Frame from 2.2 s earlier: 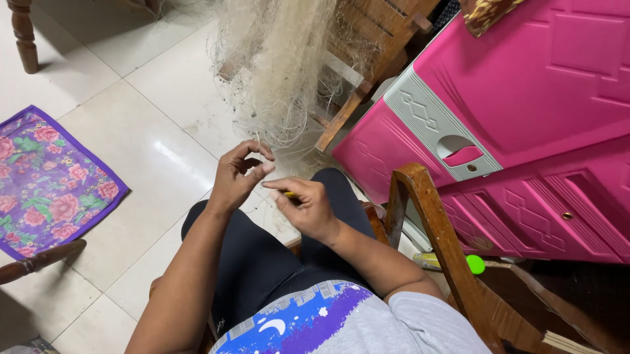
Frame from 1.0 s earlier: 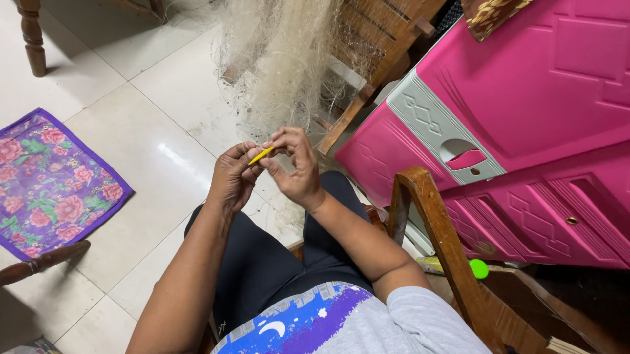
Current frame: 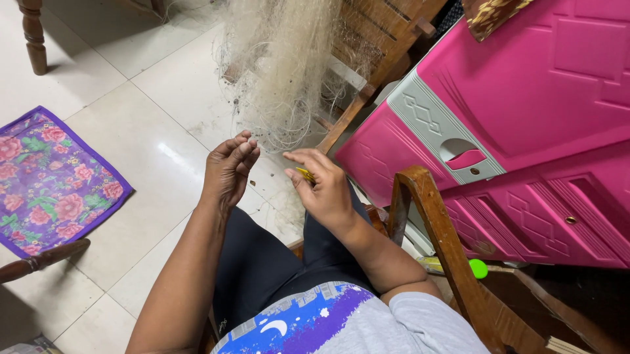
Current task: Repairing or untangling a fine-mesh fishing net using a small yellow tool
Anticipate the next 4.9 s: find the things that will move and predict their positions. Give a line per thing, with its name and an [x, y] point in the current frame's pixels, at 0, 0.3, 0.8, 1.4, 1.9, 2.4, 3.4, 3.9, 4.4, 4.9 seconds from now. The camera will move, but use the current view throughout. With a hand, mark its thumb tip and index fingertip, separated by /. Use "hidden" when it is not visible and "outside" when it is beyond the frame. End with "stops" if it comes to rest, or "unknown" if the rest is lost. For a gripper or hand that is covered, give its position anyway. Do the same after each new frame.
yellow netting needle: [306, 174] [318, 167] [304, 155] [300, 166] [295, 165] [292, 165] [279, 171] [294, 161] [299, 165] [313, 200]
translucent fine-mesh fishing net: [281, 74] [278, 77] [283, 85] [281, 92] [278, 91] [277, 87] [277, 91] [283, 83] stops
left hand: [250, 143]/[246, 141] [245, 142]/[243, 139] [235, 139]/[235, 137] [225, 134]/[225, 133] [224, 134]/[224, 133] [223, 133]/[224, 132] [230, 133]/[228, 121] [277, 161]/[273, 150] [281, 158]/[279, 157] [276, 156]/[274, 154]
right hand: [289, 168]/[287, 154] [301, 164]/[298, 156] [284, 162]/[280, 155] [275, 179]/[271, 168] [279, 170]/[279, 168] [279, 162]/[279, 163] [262, 179]/[262, 178] [277, 165]/[276, 165] [285, 168]/[286, 166] [278, 194]/[279, 182]

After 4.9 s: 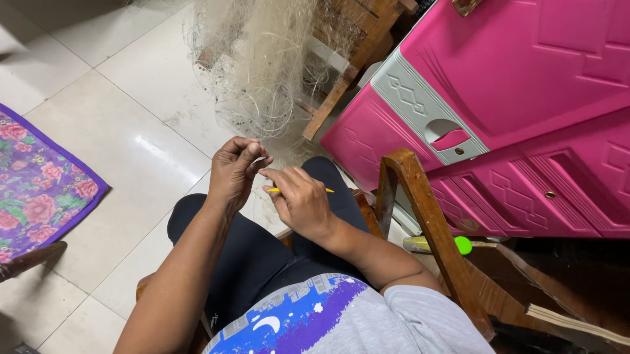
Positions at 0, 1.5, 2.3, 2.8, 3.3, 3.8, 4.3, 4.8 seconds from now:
yellow netting needle: [298, 190] [298, 174] [315, 196] [293, 221] [294, 204] [285, 173] [305, 138] [321, 111]
translucent fine-mesh fishing net: [258, 67] [258, 70] [269, 56] [275, 70] [274, 67] [272, 49] stops
left hand: [258, 145]/[256, 144] [261, 152]/[261, 145] [283, 139]/[285, 129] [248, 152]/[246, 149] [248, 153]/[237, 147] [239, 148]/[229, 143] [224, 140]/[213, 136] [238, 147]/[226, 145]
right hand: [262, 186]/[261, 173] [281, 164]/[279, 162] [294, 186]/[290, 177] [292, 197]/[262, 190] [279, 185]/[282, 165] [270, 145]/[263, 141] [319, 122]/[320, 115] [321, 104]/[313, 100]

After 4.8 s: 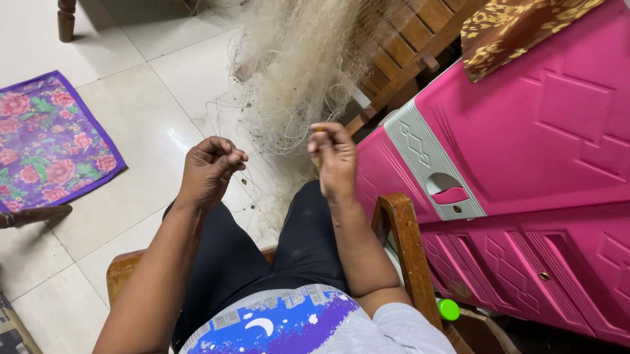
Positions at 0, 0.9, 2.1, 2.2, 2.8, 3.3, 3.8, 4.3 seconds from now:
yellow netting needle: [319, 138] [254, 159] [281, 171] [276, 167] [260, 174] [258, 218] [304, 184] [321, 178]
left hand: [238, 154]/[228, 149] [257, 165]/[247, 161] [257, 171]/[252, 164] [258, 170]/[252, 163] [265, 169]/[260, 165] [264, 164]/[256, 160] [259, 162]/[252, 158] [251, 162]/[244, 158]
right hand: [320, 131]/[314, 126] [264, 160]/[261, 153] [278, 178]/[274, 166] [275, 172]/[275, 161] [262, 175]/[266, 165] [253, 243]/[255, 249] [281, 180]/[281, 166] [305, 171]/[303, 165]

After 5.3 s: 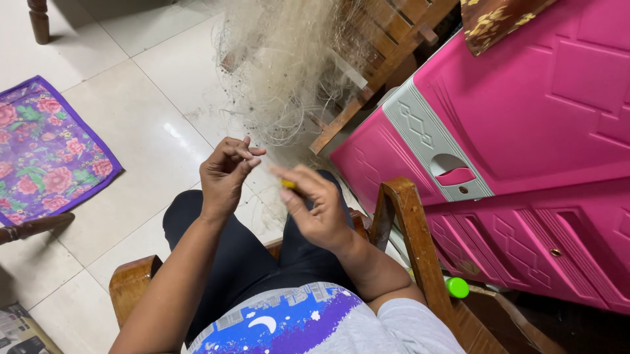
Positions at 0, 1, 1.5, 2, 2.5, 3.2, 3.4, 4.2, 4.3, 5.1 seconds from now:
yellow netting needle: [289, 184] [270, 186] [291, 120] [268, 136] [229, 190] [276, 217] [290, 227] [278, 249] [285, 246] [255, 158]
translucent fine-mesh fishing net: [283, 71] [280, 68] [284, 63] [283, 54] [277, 69] [276, 75] [276, 75] [273, 78] [274, 77] [276, 72]
left hand: [259, 156]/[250, 158] [230, 136]/[226, 138] [228, 136]/[228, 138] [232, 138]/[235, 139] [242, 140]/[242, 143] [243, 144]/[244, 146] [236, 142]/[238, 144] [279, 186]/[272, 179] [269, 176]/[265, 174] [234, 154]/[237, 158]
right hand: [282, 192]/[272, 171] [273, 192]/[262, 163] [269, 127]/[262, 130] [258, 139]/[247, 138] [221, 213]/[212, 217] [245, 205]/[231, 195] [260, 213]/[245, 209] [249, 241]/[237, 222] [256, 254]/[243, 218] [261, 156]/[259, 150]

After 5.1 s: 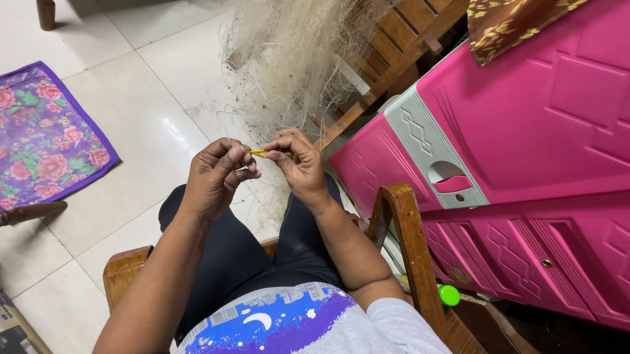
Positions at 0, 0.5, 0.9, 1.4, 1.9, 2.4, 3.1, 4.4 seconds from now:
yellow netting needle: [262, 153] [255, 161] [300, 215] [326, 202] [387, 173] [355, 231] [280, 185] [340, 136]
left hand: [241, 149]/[243, 153] [254, 151]/[258, 154] [241, 140]/[242, 142] [235, 138]/[233, 134] [234, 138]/[233, 131] [242, 136]/[244, 140] [239, 144]/[227, 139] [217, 133]/[210, 129]
right hand: [269, 152]/[266, 146] [259, 163]/[263, 152] [305, 221]/[305, 216] [309, 207]/[300, 202] [362, 172]/[354, 167] [323, 233]/[315, 236] [280, 194]/[267, 179] [361, 138]/[362, 130]

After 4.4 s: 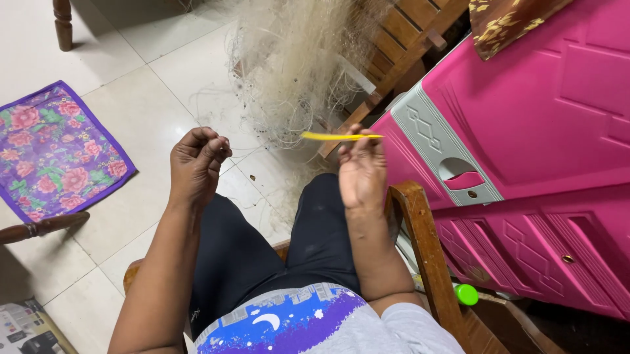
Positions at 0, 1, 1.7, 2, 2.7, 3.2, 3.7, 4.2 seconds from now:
yellow netting needle: [342, 137] [271, 131] [266, 141] [269, 142] [266, 136] [274, 150] [339, 170] [292, 231]
left hand: [221, 140]/[215, 137] [230, 151]/[225, 147] [244, 160]/[240, 156] [247, 160]/[243, 156] [244, 162]/[240, 158] [246, 161]/[242, 157] [232, 155]/[227, 152] [271, 180]/[262, 170]
right hand: [363, 138]/[363, 130] [275, 133]/[276, 121] [269, 141]/[271, 134] [268, 143]/[273, 136] [270, 137]/[279, 128] [268, 152]/[269, 144] [334, 176]/[330, 161] [271, 242]/[253, 230]

